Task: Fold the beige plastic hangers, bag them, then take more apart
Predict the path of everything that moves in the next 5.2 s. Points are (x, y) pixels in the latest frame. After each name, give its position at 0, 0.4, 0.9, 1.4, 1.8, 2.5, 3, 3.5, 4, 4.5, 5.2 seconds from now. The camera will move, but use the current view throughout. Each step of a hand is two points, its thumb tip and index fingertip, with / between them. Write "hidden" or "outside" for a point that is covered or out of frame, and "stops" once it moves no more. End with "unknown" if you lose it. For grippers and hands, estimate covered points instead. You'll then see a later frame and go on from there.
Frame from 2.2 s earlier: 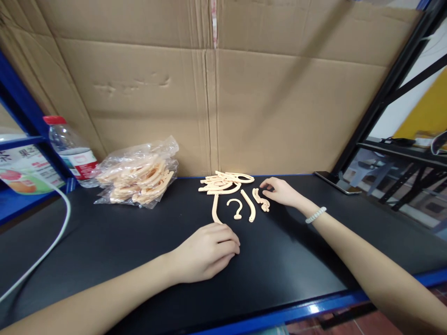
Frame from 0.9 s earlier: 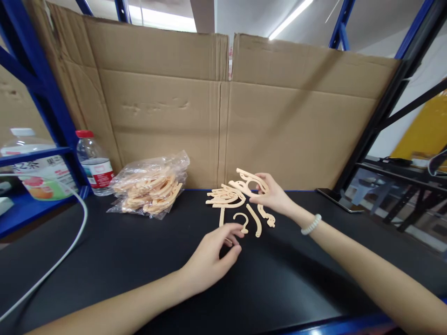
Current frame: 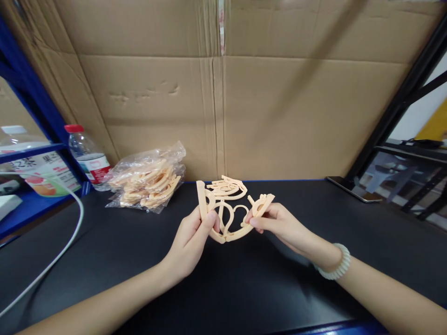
beige folding hanger: (227, 228) (223, 238) (221, 228) (239, 226) (235, 241) (222, 272) (219, 274) (217, 273) (215, 246) (217, 248) (227, 252)
small beige hanger end piece: hidden hidden hidden (269, 190) (265, 205) (263, 224) (264, 227) (274, 222) (271, 198) (271, 206) (265, 199)
left hand: (215, 211)/(216, 232) (219, 218)/(214, 238) (207, 216)/(211, 237) (239, 239)/(238, 244) (238, 225)/(240, 231) (239, 240)/(236, 258) (243, 247)/(239, 266) (246, 244)/(242, 265) (236, 220)/(239, 227) (236, 221)/(239, 224) (235, 224)/(240, 219)
right hand: (247, 223)/(247, 225) (250, 223)/(254, 227) (258, 199)/(256, 209) (251, 216)/(249, 216) (246, 223)/(245, 220) (239, 239)/(241, 243) (244, 244)/(245, 248) (252, 228)/(251, 238) (272, 205)/(269, 193) (274, 206)/(271, 203) (241, 286)/(237, 276)

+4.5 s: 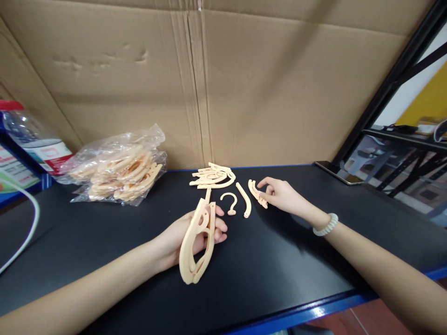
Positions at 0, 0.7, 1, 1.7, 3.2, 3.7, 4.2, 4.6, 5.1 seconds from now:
beige folding hanger: (198, 242) (209, 245) (213, 238) (218, 229) (219, 228) (206, 222) stops
small beige hanger end piece: (258, 194) (251, 187) stops
curved beige hanger arm: hidden hidden hidden hidden (251, 210) (260, 197) (248, 207) (240, 200) (241, 196)
left hand: (219, 212)/(223, 215) (218, 216)/(224, 210) (207, 199)/(225, 209) (216, 213)/(219, 233) (213, 211)/(215, 230) (209, 206)/(209, 223) stops
right hand: (261, 194)/(259, 190) (223, 279)/(220, 268) (228, 273)/(222, 258) (230, 259)/(226, 246) (243, 228)/(241, 243) (252, 205)/(248, 213) (245, 211)/(243, 219) (241, 216)/(239, 218) (243, 215)/(240, 213)

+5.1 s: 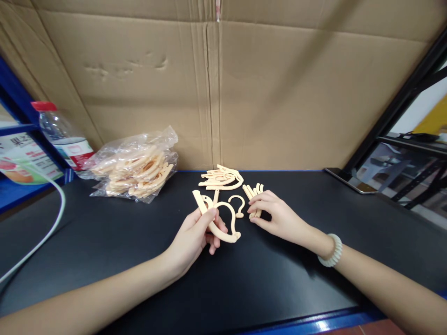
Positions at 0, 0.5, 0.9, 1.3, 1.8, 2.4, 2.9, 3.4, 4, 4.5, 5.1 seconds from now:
beige folding hanger: (217, 222) (216, 223) (217, 224) (216, 223) (217, 222) (218, 227) (217, 223) (226, 218) (222, 220) (216, 246) (216, 248)
small beige hanger end piece: (262, 189) (265, 194) (273, 195) stops
small beige hanger end piece: hidden hidden hidden hidden hidden hidden hidden hidden (262, 231) (267, 258) (263, 257)
beige hanger hook: (228, 208) (229, 210) (229, 210) (228, 209) (229, 209) (230, 214) (233, 226) (235, 241) (227, 248) hidden hidden
left hand: (222, 207)/(219, 224) (222, 208)/(219, 224) (220, 208)/(218, 225) (222, 208)/(219, 225) (223, 208)/(220, 225) (224, 210)/(223, 228) (227, 218)/(226, 211) (229, 221)/(237, 225) (224, 220)/(231, 209) (228, 233)/(236, 230) (222, 233)/(231, 233)
right hand: (251, 217)/(249, 215) (266, 200)/(263, 201) (254, 218)/(247, 209) (257, 212)/(254, 211) (248, 225)/(236, 216) (240, 250)/(229, 241) (239, 242)/(241, 238) (247, 229)/(233, 220) (248, 210)/(243, 216) (241, 230)/(236, 248) (240, 234)/(243, 252)

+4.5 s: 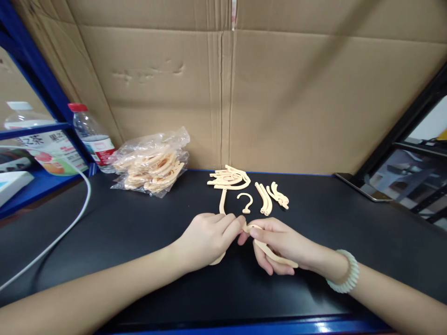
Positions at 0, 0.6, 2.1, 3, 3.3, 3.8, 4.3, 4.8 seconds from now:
beige folding hanger: (223, 240) (223, 243) (224, 230) (228, 232) (232, 225) (227, 229) (226, 230) (225, 233)
small beige hanger end piece: (272, 253) (269, 253) (277, 195) stops
beige hanger hook: hidden hidden (233, 217) (242, 214) (257, 210) (262, 219) stops
left hand: (235, 228)/(243, 227) (229, 228)/(237, 229) (221, 194)/(213, 206) (227, 200)/(225, 209) (231, 215)/(232, 186) (245, 241)/(246, 242) (243, 243)/(240, 246) (246, 246)/(241, 253)
right hand: (248, 226)/(242, 244) (246, 231)/(249, 248) (286, 193)/(272, 196) (246, 253)/(241, 244) (249, 245)/(249, 242) (246, 249)/(257, 243) (245, 252)/(256, 244) (244, 261)/(253, 249)

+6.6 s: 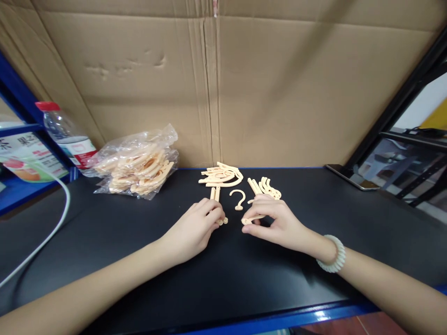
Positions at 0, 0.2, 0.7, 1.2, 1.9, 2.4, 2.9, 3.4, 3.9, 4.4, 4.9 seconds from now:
beige hanger hook: (254, 215) (248, 204) (245, 197) (241, 197) stops
left hand: (217, 221)/(225, 225) (221, 225)/(227, 225) (227, 223)/(234, 219) (230, 220)/(235, 217) (227, 220)/(231, 216) (225, 217)/(230, 211) (222, 218)/(230, 215) stops
right hand: (241, 229)/(247, 227) (241, 224)/(243, 222) (241, 214)/(239, 210) (237, 209)/(236, 205) (261, 187)/(253, 188) (275, 201)/(266, 192) (278, 205)/(266, 198) (276, 200)/(272, 197) (269, 198)/(261, 192) (256, 230)/(266, 233) (254, 232)/(264, 233)

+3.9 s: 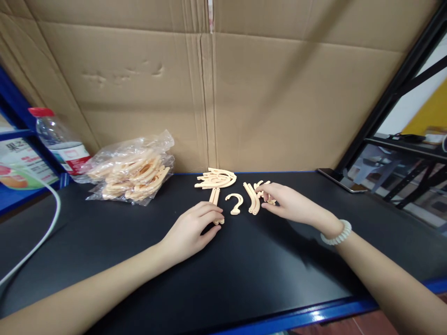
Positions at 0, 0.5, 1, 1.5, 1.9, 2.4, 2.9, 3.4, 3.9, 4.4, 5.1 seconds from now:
beige folding hanger: (217, 177) (217, 177) (217, 177) (217, 177) (217, 177) (213, 177) (209, 177) (213, 167) (219, 163) (217, 170) (214, 177)
curved beige hanger arm: (216, 201) (216, 201) (216, 201) (216, 201) (216, 201) (216, 201) (216, 201) (215, 210) (218, 218) (216, 219) (215, 221)
left hand: (218, 225)/(225, 223) (217, 224)/(224, 222) (217, 223)/(224, 222) (214, 221)/(221, 222) (213, 222)/(220, 224) (211, 222)/(218, 225) (212, 223)/(218, 225) (211, 223)/(218, 224) (212, 224)/(219, 224) (212, 222)/(217, 224) (210, 219)/(217, 220)
right hand: (265, 202)/(256, 197) (252, 234)/(262, 237) (250, 237)/(260, 237) (249, 215)/(252, 219) (247, 190)/(243, 189) (219, 189)/(221, 179) (216, 185)/(223, 181) (221, 164)/(227, 174) (222, 152)/(226, 152) (221, 156)/(224, 155) (219, 164)/(221, 165)

